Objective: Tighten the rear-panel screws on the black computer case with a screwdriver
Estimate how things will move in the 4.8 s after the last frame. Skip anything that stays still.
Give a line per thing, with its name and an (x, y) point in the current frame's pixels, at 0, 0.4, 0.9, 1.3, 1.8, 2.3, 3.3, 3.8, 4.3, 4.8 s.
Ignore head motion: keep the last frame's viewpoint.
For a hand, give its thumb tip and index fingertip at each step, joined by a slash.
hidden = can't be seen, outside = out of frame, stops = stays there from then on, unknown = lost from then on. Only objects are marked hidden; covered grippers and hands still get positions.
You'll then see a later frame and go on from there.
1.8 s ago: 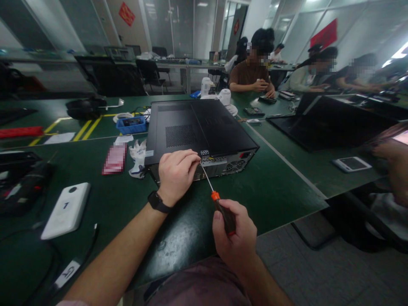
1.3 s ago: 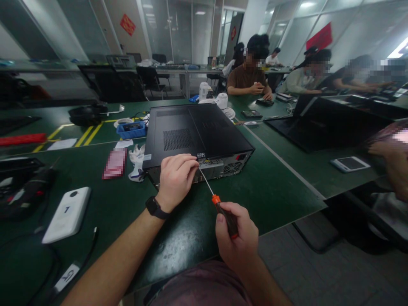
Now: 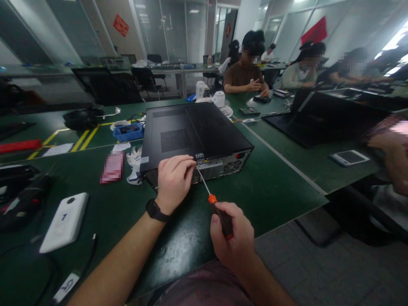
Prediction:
orange and black screwdriver: (212, 200) (213, 200) (213, 200) (213, 199) (212, 200) (210, 198) (213, 195) (211, 195) (206, 197) (204, 199)
left hand: (193, 165)/(196, 165) (193, 166)/(196, 166) (192, 166)/(195, 164) (192, 166)/(194, 164) (192, 165)/(193, 164) (191, 164)/(193, 163) (189, 165)/(189, 158) (208, 187)/(200, 203) (212, 204)/(220, 216) (206, 204)/(214, 220)
right hand: (217, 216)/(216, 207) (217, 216)/(216, 208) (218, 216)/(216, 208) (217, 216)/(216, 207) (217, 215)/(215, 206) (214, 214)/(214, 203) (221, 214)/(221, 200) (219, 216)/(220, 198) (232, 181)/(231, 165) (200, 133)/(203, 133)

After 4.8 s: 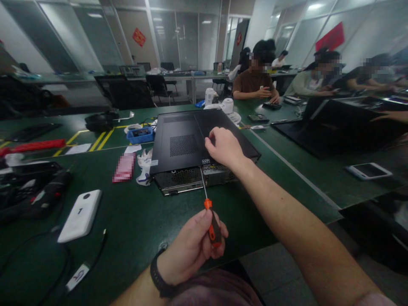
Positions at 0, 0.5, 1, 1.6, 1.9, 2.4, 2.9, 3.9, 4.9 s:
left hand: (210, 210)/(217, 226) (214, 217)/(224, 225) (208, 218)/(219, 226) (210, 224)/(216, 229) stops

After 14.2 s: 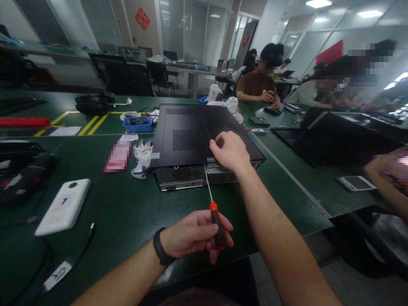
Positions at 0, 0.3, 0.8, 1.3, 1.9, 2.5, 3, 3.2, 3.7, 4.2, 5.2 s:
left hand: (216, 227)/(228, 228) (213, 224)/(219, 227) (214, 227)/(217, 228) (214, 230)/(219, 229) (214, 229)/(220, 229) (213, 226)/(218, 227) (215, 228)/(219, 228) (214, 234)/(228, 231) (213, 229)/(224, 230) (215, 230)/(222, 230) (214, 230)/(219, 230)

